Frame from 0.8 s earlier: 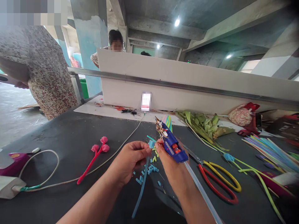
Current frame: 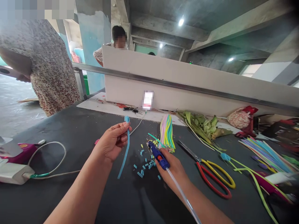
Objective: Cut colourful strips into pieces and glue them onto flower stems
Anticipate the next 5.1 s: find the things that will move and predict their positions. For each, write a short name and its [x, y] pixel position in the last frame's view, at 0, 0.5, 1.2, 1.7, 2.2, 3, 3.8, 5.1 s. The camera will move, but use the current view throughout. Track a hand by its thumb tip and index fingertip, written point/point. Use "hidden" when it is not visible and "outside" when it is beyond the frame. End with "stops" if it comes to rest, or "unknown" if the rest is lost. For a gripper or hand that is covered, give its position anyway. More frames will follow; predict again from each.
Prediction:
blue hot glue gun: [158, 156] [152, 154] [177, 137] [173, 139] [171, 141] [169, 148] [169, 144] [172, 142]
blue pipe-cleaner flower stem: [128, 146] [129, 146] [143, 155] [143, 157] [145, 158] [136, 153] [139, 157] [141, 159]
small blue pipe-cleaner piece: hidden hidden [158, 138] [154, 138] [150, 136] [143, 132] hidden hidden
left hand: [130, 125]/[129, 129] [133, 126]/[132, 130] [151, 139]/[150, 143] [153, 139]/[151, 143] [154, 140]/[150, 147] [143, 134]/[142, 136] [151, 144]/[147, 146] [152, 140]/[148, 144]
right hand: [159, 159]/[157, 159] [156, 159]/[154, 160] [162, 137]/[164, 138] [157, 139]/[156, 139] [157, 140]/[156, 137] [155, 146]/[153, 146] [159, 142]/[159, 144] [162, 139]/[159, 140]

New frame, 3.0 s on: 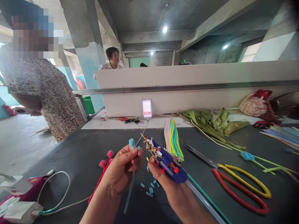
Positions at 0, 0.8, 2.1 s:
blue hot glue gun: [167, 162] [166, 159] [171, 154]
blue pipe-cleaner flower stem: [133, 174] [138, 178] [141, 179]
left hand: [138, 151]/[138, 153] [149, 161]/[145, 163] [150, 155]/[147, 160]
right hand: [151, 163]/[151, 163] [156, 157]/[156, 159] [159, 153]/[157, 154]

